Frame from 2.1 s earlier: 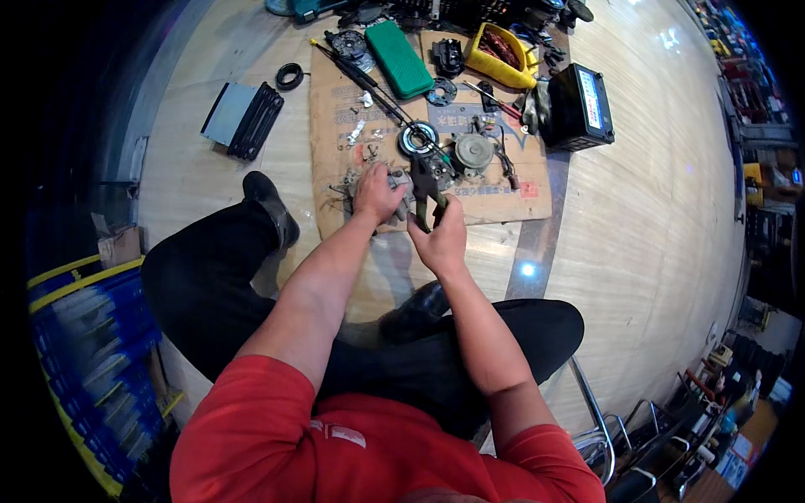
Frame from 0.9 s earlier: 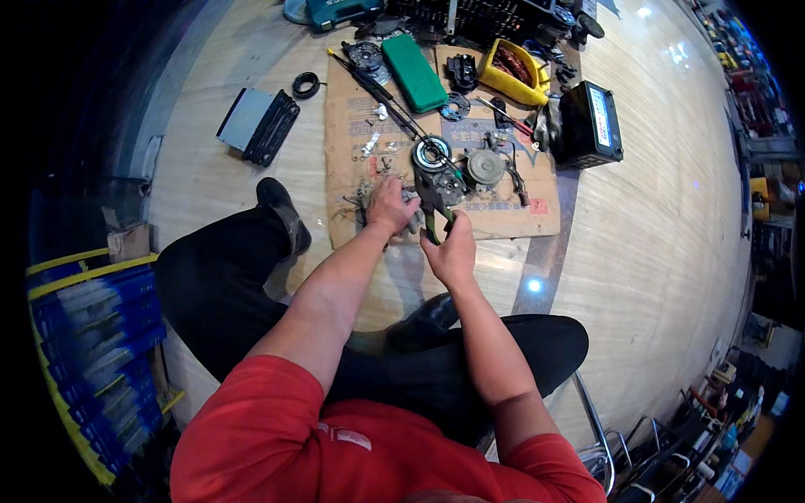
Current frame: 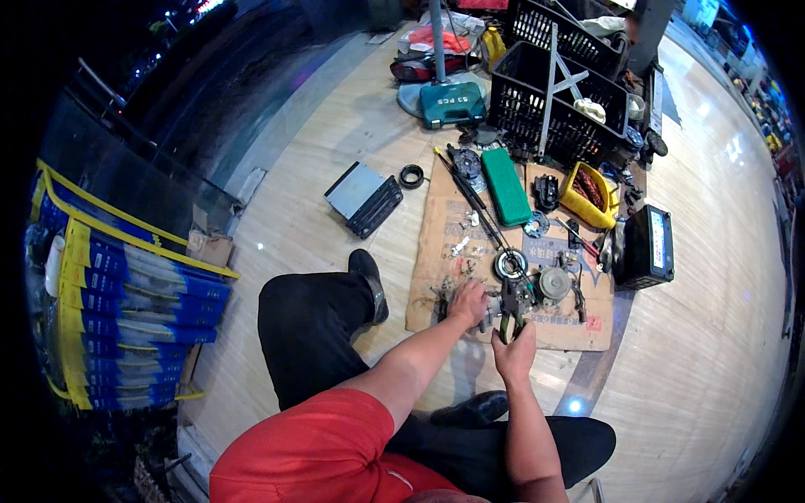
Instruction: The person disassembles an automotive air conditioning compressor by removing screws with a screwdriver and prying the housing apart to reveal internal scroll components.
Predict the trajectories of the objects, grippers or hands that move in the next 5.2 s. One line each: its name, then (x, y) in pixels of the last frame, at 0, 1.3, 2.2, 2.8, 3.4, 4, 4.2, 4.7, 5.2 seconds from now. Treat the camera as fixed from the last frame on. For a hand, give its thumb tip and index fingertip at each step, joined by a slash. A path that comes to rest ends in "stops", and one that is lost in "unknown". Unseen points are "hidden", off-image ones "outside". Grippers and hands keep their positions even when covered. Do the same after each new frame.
green-handled pliers: (511, 308) (505, 311) (496, 308) (492, 308) (491, 309) (493, 309) (493, 310) (493, 307) (493, 304)

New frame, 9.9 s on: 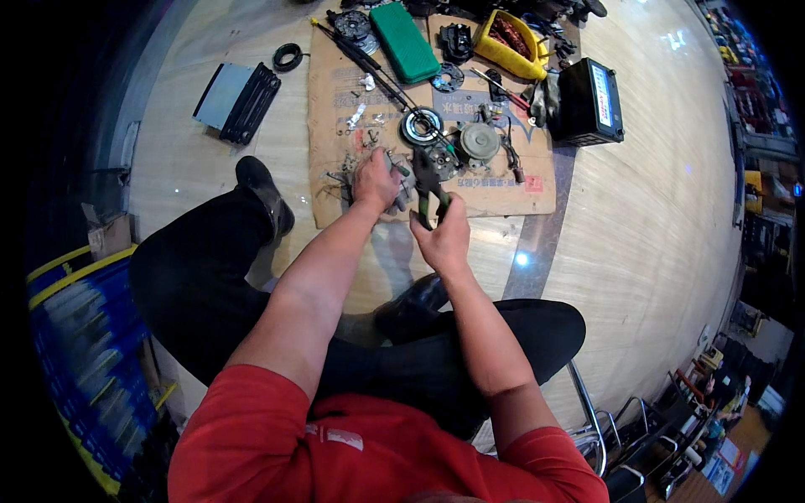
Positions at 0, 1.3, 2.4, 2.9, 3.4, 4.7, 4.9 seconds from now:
green-handled pliers: (428, 184) (426, 227) (413, 201) stops
small flathead screwdriver: (389, 161) (408, 194) (397, 191) (404, 189) (404, 185) stops
left hand: (394, 169)/(381, 150) (404, 191)/(380, 154) (390, 188)/(385, 161) (394, 197)/(383, 159) (395, 200)/(384, 159) (410, 204)/(386, 159) (408, 202)/(387, 159)
right hand: (415, 217)/(440, 202) (423, 184)/(431, 191) (399, 192)/(399, 194) (402, 191)/(404, 192) (407, 200)/(410, 197) (415, 188)/(411, 185) (412, 191)/(411, 189)

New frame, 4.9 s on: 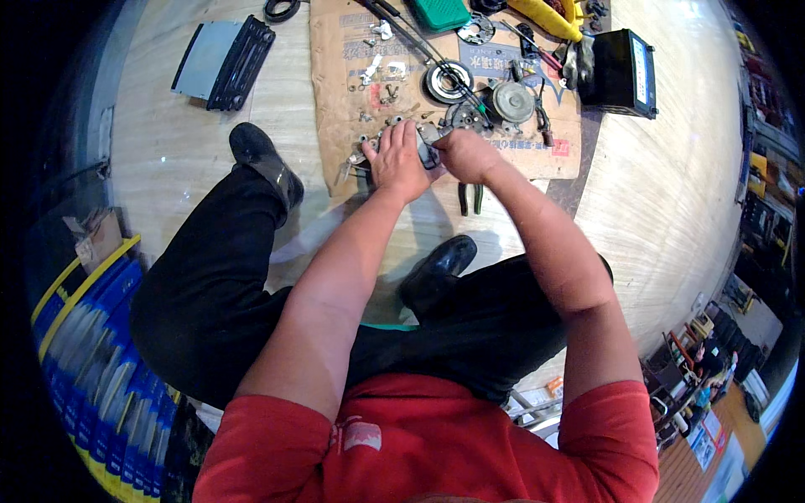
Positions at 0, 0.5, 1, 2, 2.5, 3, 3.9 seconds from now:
small flathead screwdriver: (434, 146) (432, 145) (432, 147) (433, 149) (433, 151) (441, 177) (431, 166)
left hand: (435, 169)/(411, 121) (436, 169)/(410, 120) (431, 169)/(406, 123) (424, 158)/(410, 125) (419, 159)/(405, 121) (420, 160)/(398, 115) (424, 165)/(404, 117)
right hand: (442, 159)/(439, 156) (445, 159)/(440, 155) (440, 162)/(441, 159) (420, 143)/(428, 150) (435, 157)/(437, 157) (440, 183)/(447, 189) (433, 181)/(430, 184)

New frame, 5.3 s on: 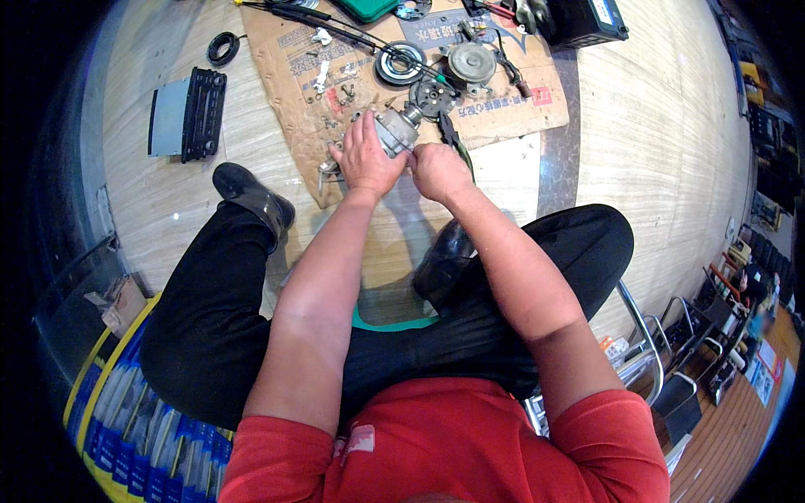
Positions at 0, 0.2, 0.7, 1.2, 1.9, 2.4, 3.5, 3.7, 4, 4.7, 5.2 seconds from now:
right hand: (416, 162)/(420, 165) (411, 160)/(415, 167) (407, 156)/(415, 159) (404, 156)/(409, 162) (407, 157)/(408, 161) (417, 157)/(420, 152) (406, 158)/(412, 160) (403, 156)/(413, 159) (399, 156)/(409, 159) (415, 156)/(423, 155) (420, 149)/(425, 147)

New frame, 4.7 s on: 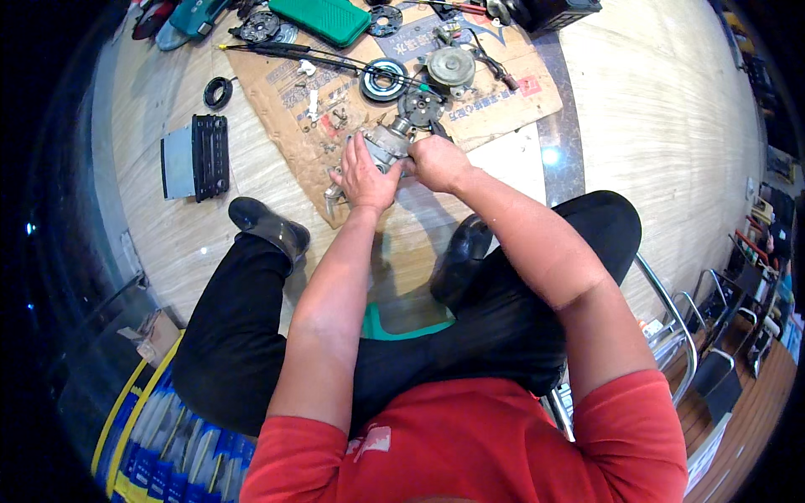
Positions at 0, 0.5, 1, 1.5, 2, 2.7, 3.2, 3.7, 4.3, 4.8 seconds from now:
silver AC compressor body: (380, 151) (381, 153) (378, 148) (373, 145) (384, 138) (344, 131) (339, 134) (319, 117) (304, 122) (305, 121)
small flathead screwdriver: (407, 155) (407, 152) (402, 151) (493, 161) (610, 229) (627, 241) (486, 216) (421, 162) (350, 112) (343, 109)
left hand: (400, 164)/(357, 134) (401, 165)/(357, 135) (397, 159)/(352, 132) (380, 121)/(351, 110) (401, 150)/(363, 117) (355, 144)/(320, 101) (350, 142)/(314, 104) (312, 111)/(286, 95) (300, 119)/(273, 103) (300, 118)/(268, 102)
right hand: (410, 167)/(420, 165) (414, 160)/(419, 157) (407, 161)/(413, 155) (495, 175)/(497, 174) (604, 261)/(603, 237) (624, 274)/(629, 249) (494, 246)/(500, 239) (416, 168)/(420, 168) (354, 118)/(355, 118) (350, 113)/(349, 114)

